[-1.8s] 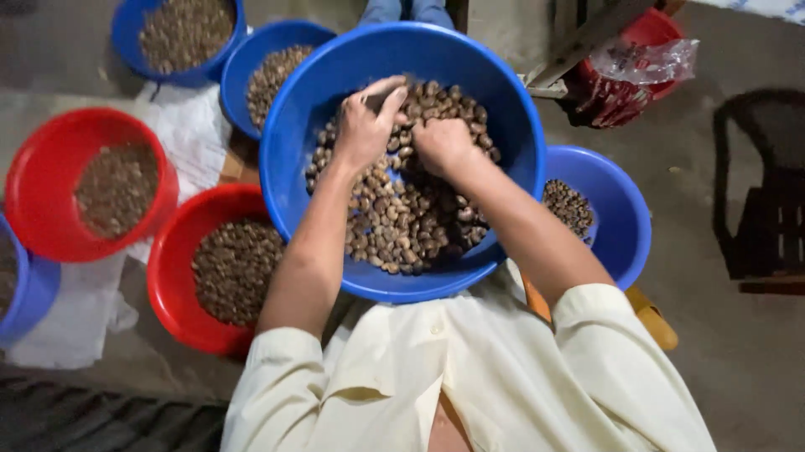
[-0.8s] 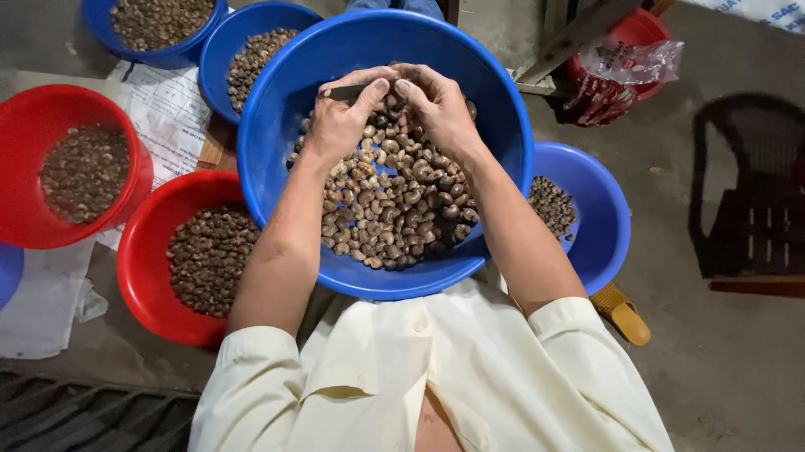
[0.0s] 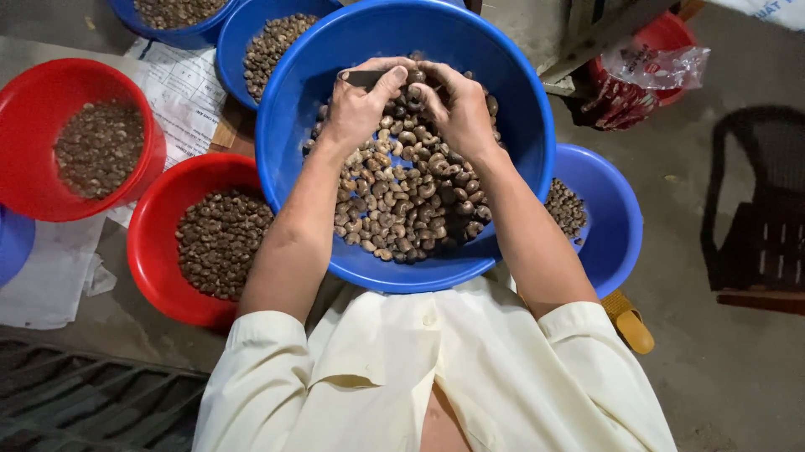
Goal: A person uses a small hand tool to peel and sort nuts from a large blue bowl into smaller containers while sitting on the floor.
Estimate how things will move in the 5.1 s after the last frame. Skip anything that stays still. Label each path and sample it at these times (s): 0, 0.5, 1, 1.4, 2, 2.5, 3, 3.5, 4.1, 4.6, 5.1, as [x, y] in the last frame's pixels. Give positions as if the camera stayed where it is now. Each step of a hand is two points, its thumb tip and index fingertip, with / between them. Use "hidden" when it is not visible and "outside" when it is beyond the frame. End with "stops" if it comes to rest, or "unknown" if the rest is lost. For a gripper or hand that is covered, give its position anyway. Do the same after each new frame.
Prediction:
brown cashew nut: [414, 77] [416, 68] [475, 36] hidden hidden hidden hidden hidden hidden hidden hidden
brown cashew nut: hidden hidden hidden hidden hidden hidden [415, 88] [417, 63] [413, 65] [415, 69] [419, 74]
left hand: [401, 74]/[410, 66] [401, 67]/[409, 55] [399, 65]/[404, 53] [393, 64]/[402, 54] [405, 70]/[412, 55] [399, 72]/[403, 58] [398, 70]/[401, 55] [405, 70]/[413, 60] [395, 63]/[400, 50] [401, 66]/[405, 53] [405, 73]/[413, 61]
right hand: [416, 90]/[418, 66] [425, 73]/[416, 72] [475, 52]/[470, 35] [586, 153]/[577, 161] [545, 70]/[544, 52] [433, 108]/[432, 97] [419, 88]/[424, 84] [420, 75]/[421, 51] [416, 82]/[417, 63] [415, 84]/[424, 69] [415, 89]/[427, 73]

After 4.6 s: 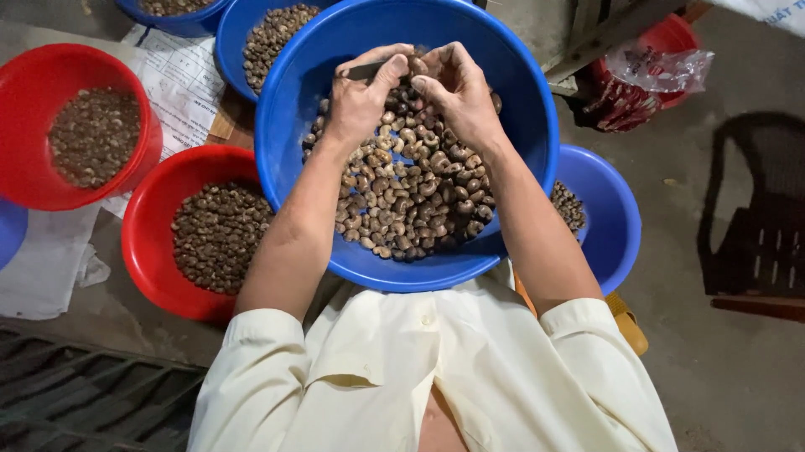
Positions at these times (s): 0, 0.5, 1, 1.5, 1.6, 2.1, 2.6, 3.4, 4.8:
small dark peeling knife: [366, 72] [371, 74] [362, 70] [360, 70] [368, 69] [376, 83] [371, 78] [362, 77] [395, 93]
left hand: [403, 62]/[408, 49] [407, 69]/[416, 57] [394, 63]/[402, 49] [395, 64]/[403, 52] [398, 65]/[406, 52] [405, 80]/[408, 66] [411, 74]/[421, 60] [406, 72]/[419, 59] [417, 90]/[421, 77]
right hand: [417, 81]/[427, 65] [417, 86]/[429, 70] [550, 81]/[571, 71] [579, 189]/[586, 193] [591, 156]/[597, 148] [424, 129]/[432, 131] [420, 87]/[419, 67] [429, 84]/[423, 66] [549, 219]/[563, 221]

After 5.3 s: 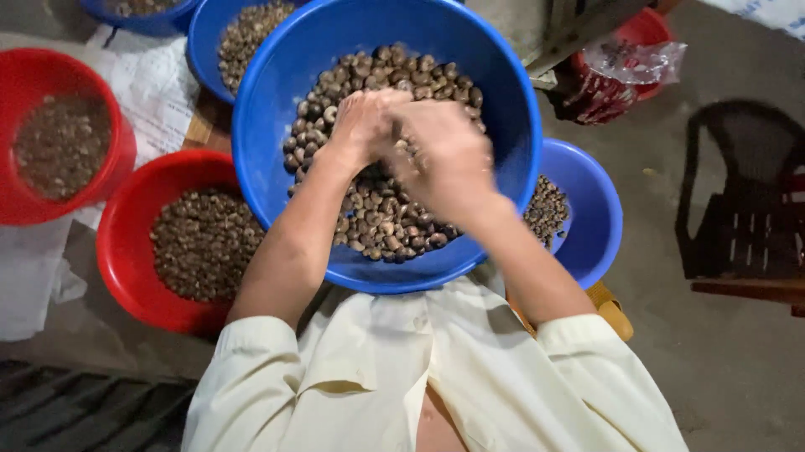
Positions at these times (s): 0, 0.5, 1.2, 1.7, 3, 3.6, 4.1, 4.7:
small dark peeling knife: hidden hidden [377, 96] [366, 82] [369, 82] [362, 74] [361, 76] [355, 72]
brown cashew nut: hidden hidden hidden [404, 95] [417, 71] stops
left hand: [405, 116]/[405, 105] [384, 99]/[381, 107] [386, 90]/[391, 85] [390, 78]/[395, 74] [404, 77]/[415, 64] [401, 70]/[409, 62] [400, 74]/[407, 62] [395, 66]/[403, 57]
right hand: [384, 140]/[384, 116] [383, 82]/[395, 98] [418, 137]/[419, 128] [407, 132]/[410, 117] [429, 72]/[421, 54] [413, 81]/[419, 57] [410, 87]/[414, 61] [406, 87]/[416, 68]

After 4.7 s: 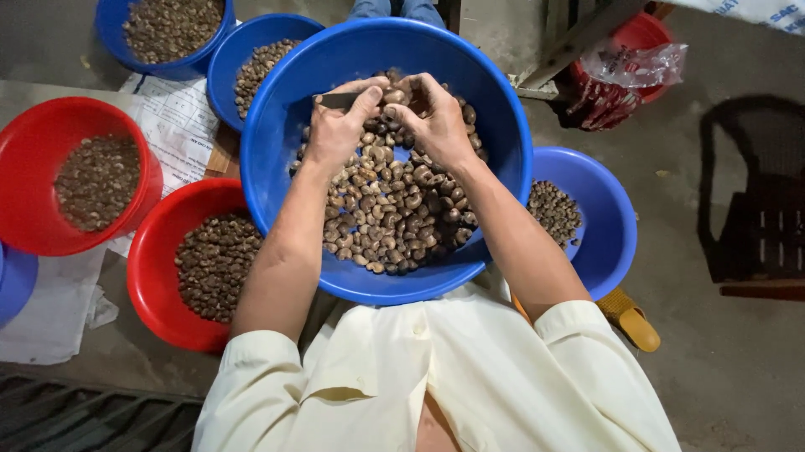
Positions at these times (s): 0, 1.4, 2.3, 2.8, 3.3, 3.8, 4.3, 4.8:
left hand: [377, 92]/[385, 82] [373, 95]/[381, 80] [363, 99]/[365, 88] [368, 91]/[372, 83] [375, 93]/[382, 88] [372, 89]/[375, 84] [367, 89]/[373, 82] [362, 84]/[366, 76]
right hand: [390, 110]/[398, 91] [549, 164]/[553, 175] [414, 132]/[407, 115] [388, 106]/[388, 97] [389, 99]/[384, 86] [385, 102]/[382, 80] [381, 102]/[381, 85] [392, 88]/[381, 86]

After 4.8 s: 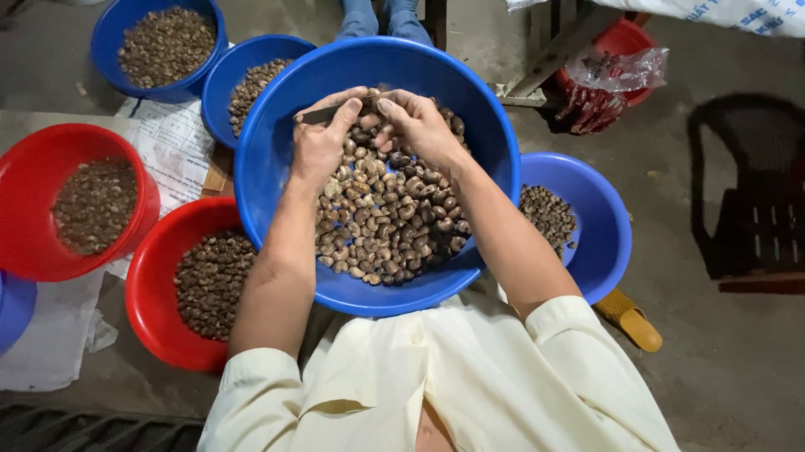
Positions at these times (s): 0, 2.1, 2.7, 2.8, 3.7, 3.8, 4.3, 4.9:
small dark peeling knife: [322, 116] hidden hidden [281, 209] [341, 105] [339, 104] [343, 110] [343, 109]
right hand: [383, 103]/[373, 101] [374, 150]/[361, 141] [377, 157]/[376, 147] [379, 157]/[375, 135] [397, 103]/[397, 89] [397, 102]/[398, 90] [393, 106]/[396, 93] [401, 100]/[398, 89]

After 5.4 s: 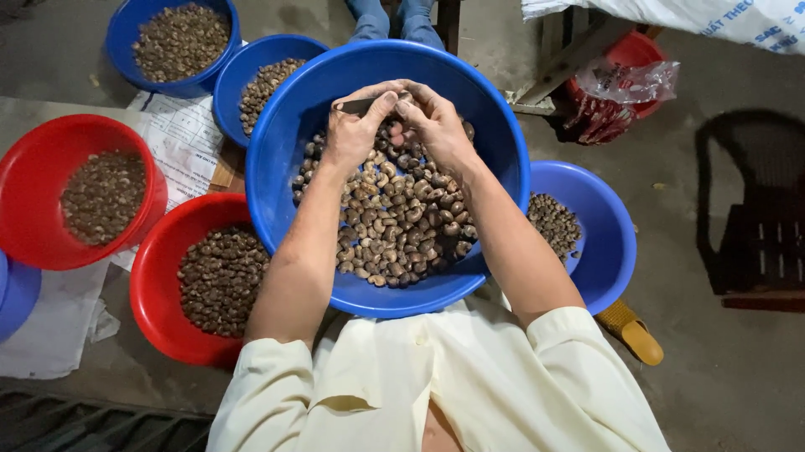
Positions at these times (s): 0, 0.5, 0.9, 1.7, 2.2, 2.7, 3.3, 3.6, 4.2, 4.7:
small dark peeling knife: [358, 105] [344, 98] [336, 92] [328, 94] [325, 94] [332, 96] [342, 101] stops
left hand: [393, 98]/[400, 87] [377, 84]/[382, 77] [365, 79]/[369, 68] [350, 77]/[354, 69] [346, 81]/[349, 73] [353, 85]/[357, 78] [370, 92]/[375, 83] stops
right hand: [401, 104]/[394, 85] [407, 100]/[403, 75] [554, 128]/[569, 102] [430, 129]/[428, 111] [383, 175]/[379, 152] [386, 187]/[395, 177] [400, 104]/[395, 101] [399, 98]/[396, 94] [398, 97]/[391, 91] [390, 105]/[389, 92]

